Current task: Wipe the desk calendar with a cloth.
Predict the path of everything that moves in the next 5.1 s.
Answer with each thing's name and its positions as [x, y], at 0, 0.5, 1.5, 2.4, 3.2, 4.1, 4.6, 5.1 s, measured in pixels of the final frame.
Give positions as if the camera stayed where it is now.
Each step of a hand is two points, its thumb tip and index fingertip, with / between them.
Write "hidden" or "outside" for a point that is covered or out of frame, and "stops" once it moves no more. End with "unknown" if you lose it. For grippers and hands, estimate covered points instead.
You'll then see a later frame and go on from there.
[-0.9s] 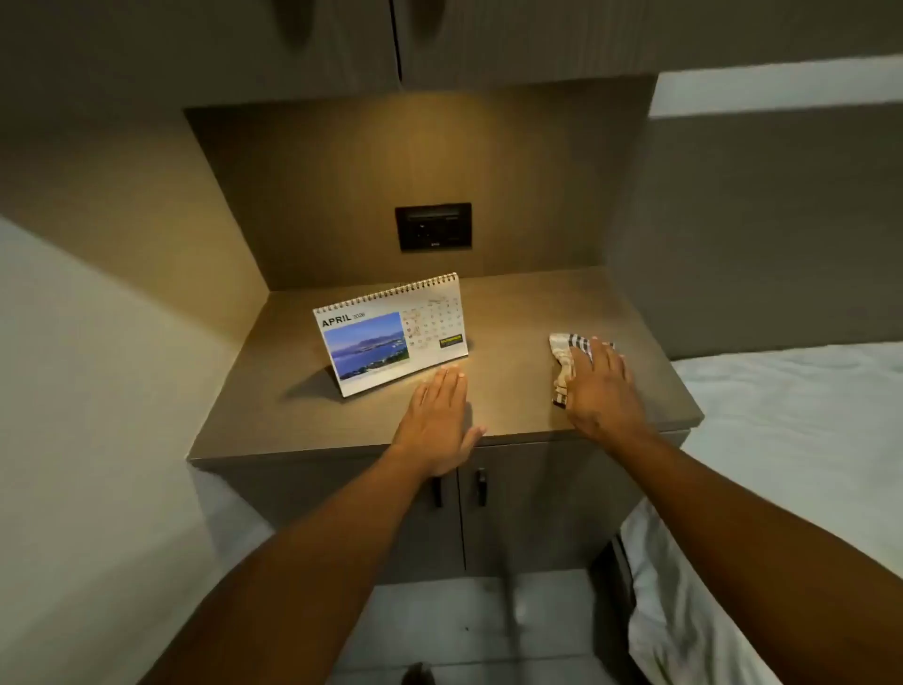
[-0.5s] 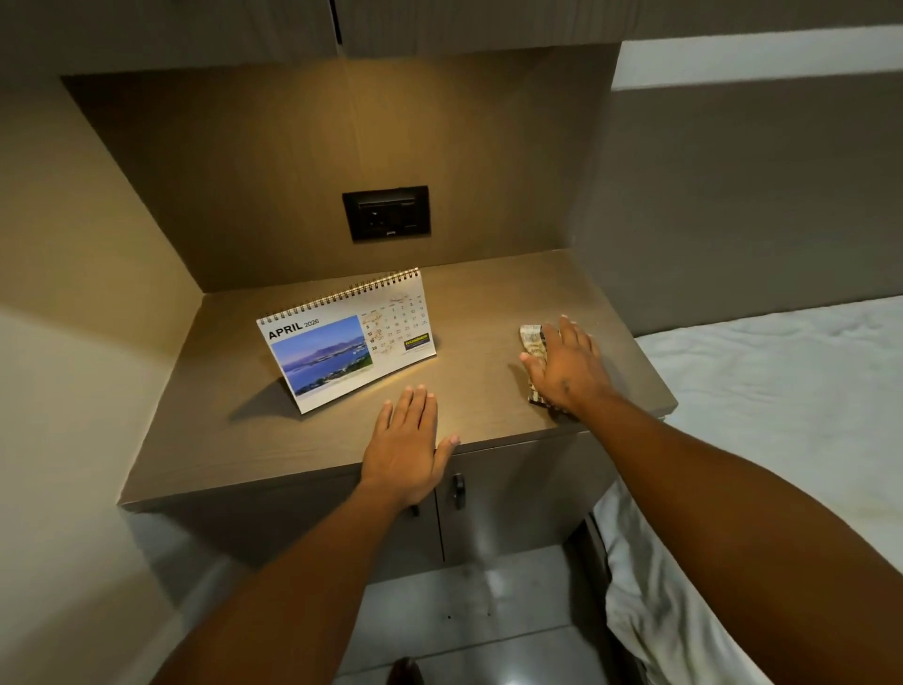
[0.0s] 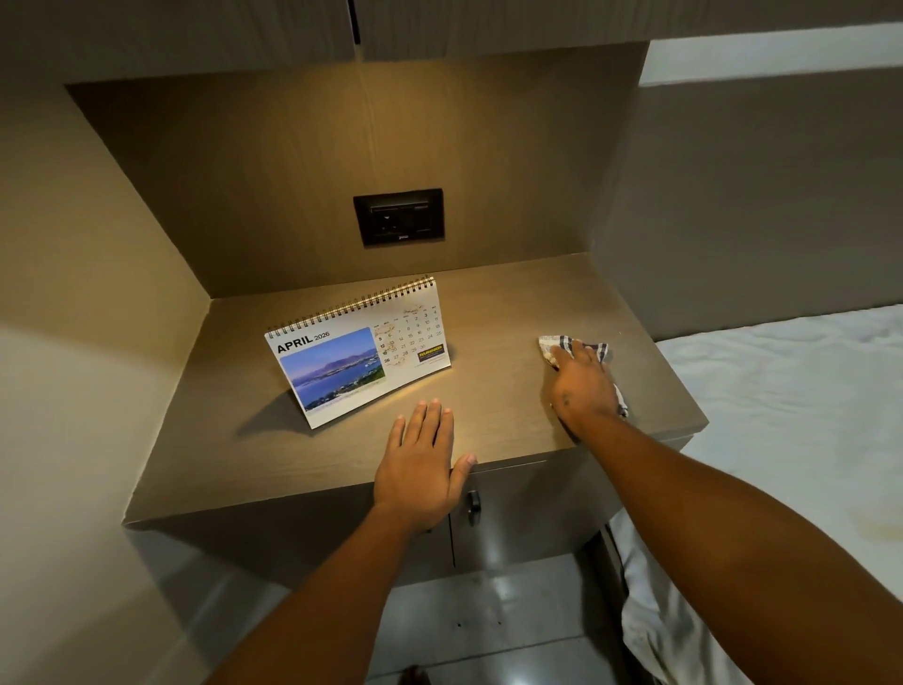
spiral-bound desk calendar: [364, 353] [364, 353] [347, 340] [350, 329] [355, 322] [354, 336] stops
blue and white checked cloth: [578, 364] [460, 354] [394, 318] [383, 316] [349, 341] [382, 333] [382, 332] [404, 318]
left hand: [470, 451]/[447, 408] [421, 345]/[388, 280] [361, 317]/[368, 298] [356, 312]/[363, 293] [357, 309]/[364, 285] stops
right hand: [568, 376]/[559, 345] [468, 375]/[471, 338] [388, 329]/[411, 302] [376, 328]/[401, 303] [341, 358]/[366, 327] [377, 344]/[404, 318] [379, 344]/[405, 318] [401, 327]/[425, 303]

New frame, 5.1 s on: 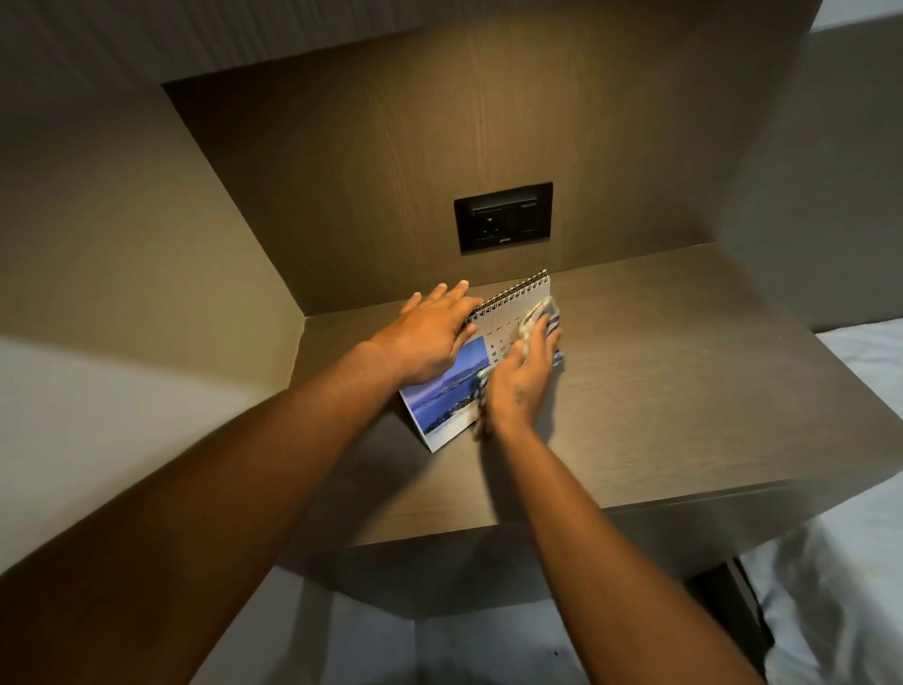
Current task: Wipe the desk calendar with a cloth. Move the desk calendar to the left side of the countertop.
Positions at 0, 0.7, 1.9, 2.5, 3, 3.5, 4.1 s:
spiral-bound desk calendar: [477, 359] [480, 349] [481, 356] [480, 358] [480, 366] [472, 363] [351, 352]
blue and white checked cloth: [531, 333] [497, 356] [524, 366] [572, 361] [579, 423] [516, 476] [516, 476]
left hand: [475, 327]/[479, 296] [475, 327]/[480, 295] [475, 327]/[479, 294] [475, 326]/[480, 294] [482, 334]/[476, 286] [406, 322]/[388, 372] [270, 309]/[271, 329]
right hand: [521, 343]/[547, 314] [472, 372]/[497, 335] [503, 367]/[529, 335] [563, 373]/[573, 321] [529, 402]/[564, 368] [520, 257]/[527, 297] [388, 281]/[407, 297]

